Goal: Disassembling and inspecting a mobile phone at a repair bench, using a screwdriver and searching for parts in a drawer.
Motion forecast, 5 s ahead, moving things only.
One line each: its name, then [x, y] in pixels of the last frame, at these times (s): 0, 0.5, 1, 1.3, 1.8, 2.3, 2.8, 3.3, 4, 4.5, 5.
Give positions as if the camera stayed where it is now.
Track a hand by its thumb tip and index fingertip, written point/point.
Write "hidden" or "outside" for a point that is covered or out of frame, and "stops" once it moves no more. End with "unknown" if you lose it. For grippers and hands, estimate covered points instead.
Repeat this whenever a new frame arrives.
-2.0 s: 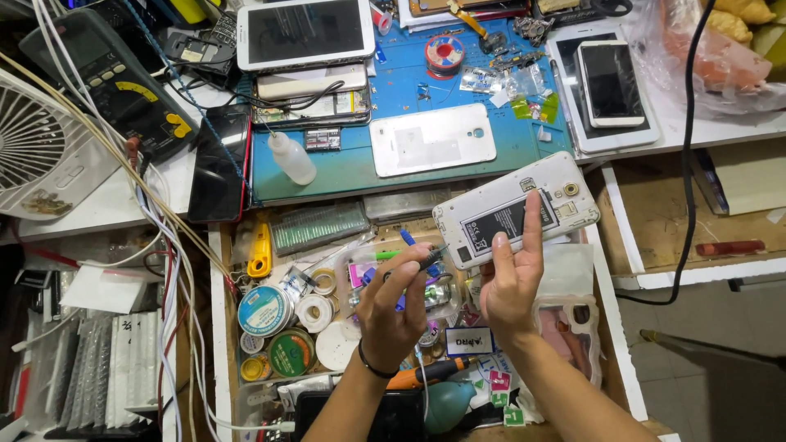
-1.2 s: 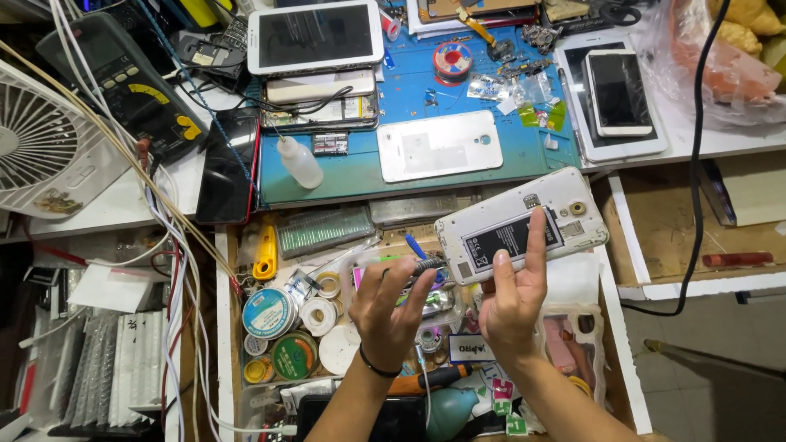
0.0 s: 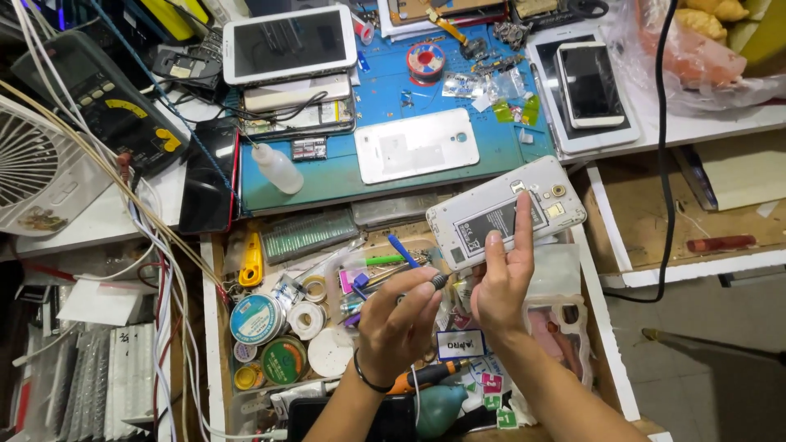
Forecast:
white phone with exposed battery: [506, 214] [499, 217] [505, 216] [496, 220] [454, 232] [458, 235] [453, 232] [444, 238] stops
small dark precision screwdriver: [432, 285] [356, 193] [353, 161] [364, 238] [372, 259] [343, 253] [336, 247] [375, 268] [380, 275] stops
left hand: [434, 297]/[427, 291] [354, 198]/[336, 209] [350, 165]/[333, 170] [352, 236]/[329, 242] [362, 255]/[340, 259] [334, 249]/[317, 242] [320, 247]/[300, 226] [377, 283]/[341, 255] [384, 291]/[345, 265] [385, 291]/[355, 269] [388, 292]/[357, 272]
right hand: [496, 235]/[526, 197] [492, 237]/[513, 199] [495, 235]/[512, 200] [484, 240]/[491, 206] [436, 263]/[436, 243] [442, 255]/[436, 255] [454, 241]/[434, 253] [447, 256]/[431, 274] [445, 264]/[433, 284] stops

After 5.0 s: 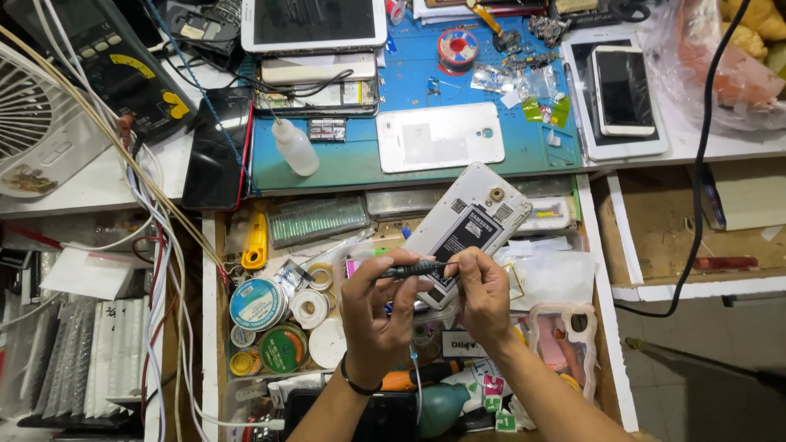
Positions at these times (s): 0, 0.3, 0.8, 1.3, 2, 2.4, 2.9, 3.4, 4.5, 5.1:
white phone with exposed battery: [465, 235] [467, 235] [453, 239] [453, 237] [451, 240] [503, 215] [533, 212] [529, 213] [508, 230] [518, 223]
small dark precision screwdriver: [415, 268] [415, 269] [401, 254] [403, 253] [408, 260] [414, 261] [434, 275] [433, 276] [415, 275] [425, 271]
left hand: [414, 285]/[387, 262] [413, 285]/[386, 261] [402, 266]/[376, 236] [399, 262]/[375, 242] [407, 269]/[381, 244] [407, 277]/[389, 262] [435, 288]/[430, 284] [435, 289]/[429, 285] [430, 278]/[405, 247] [443, 281]/[420, 255]
right hand: [465, 259]/[448, 278] [467, 258]/[449, 277] [453, 257]/[446, 280] [460, 248]/[447, 278] [479, 250]/[435, 253] [488, 244]/[497, 204] [505, 245]/[537, 203] [500, 250]/[532, 206] [483, 266]/[523, 212] [491, 258]/[529, 208]

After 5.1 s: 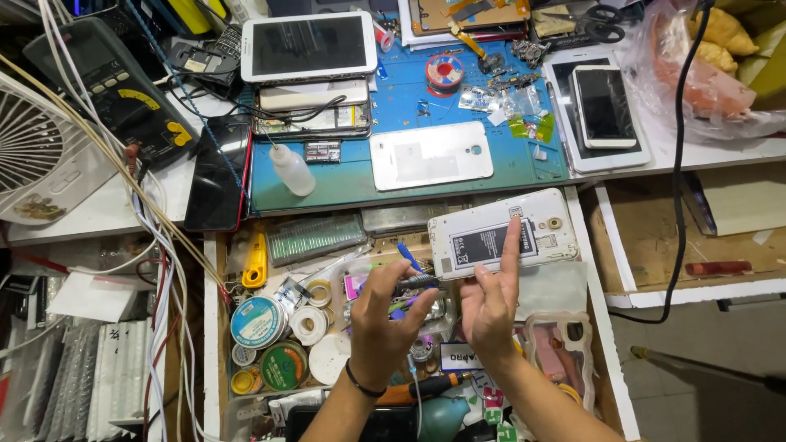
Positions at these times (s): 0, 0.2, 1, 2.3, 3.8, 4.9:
left hand: [433, 293]/[409, 269] [419, 291]/[407, 260] [421, 287]/[392, 260] [424, 290]/[418, 266] [436, 298]/[426, 275] [432, 291]/[424, 272]
right hand: [479, 269]/[514, 219] [472, 274]/[508, 221] [473, 277]/[511, 223] [494, 274]/[522, 220] [481, 281]/[509, 225] [490, 286]/[520, 226]

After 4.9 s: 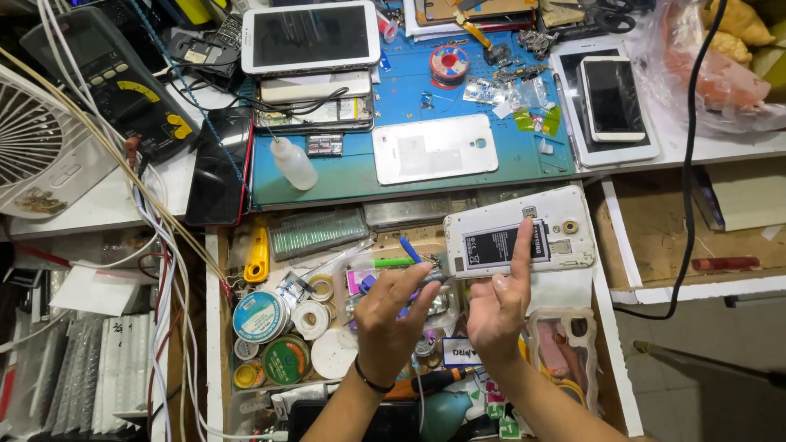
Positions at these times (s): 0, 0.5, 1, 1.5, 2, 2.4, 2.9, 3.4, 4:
white phone with exposed battery: [519, 233] [508, 236] [503, 236] [513, 233] [516, 232] [505, 237] [508, 234] [523, 233] [519, 230]
left hand: [436, 286]/[428, 267] [427, 288]/[410, 271] [437, 293]/[414, 269] [438, 295]/[417, 266] [442, 297]/[440, 276] [432, 285]/[411, 264] [438, 292]/[419, 265] [440, 292]/[426, 270] [437, 290]/[415, 267]
right hand: [494, 281]/[525, 220] [486, 295]/[516, 224] [495, 283]/[515, 217] [510, 283]/[524, 216] [523, 275]/[524, 215] [513, 285]/[513, 219] [520, 280]/[520, 217] [535, 279]/[528, 217] [533, 274]/[528, 213]

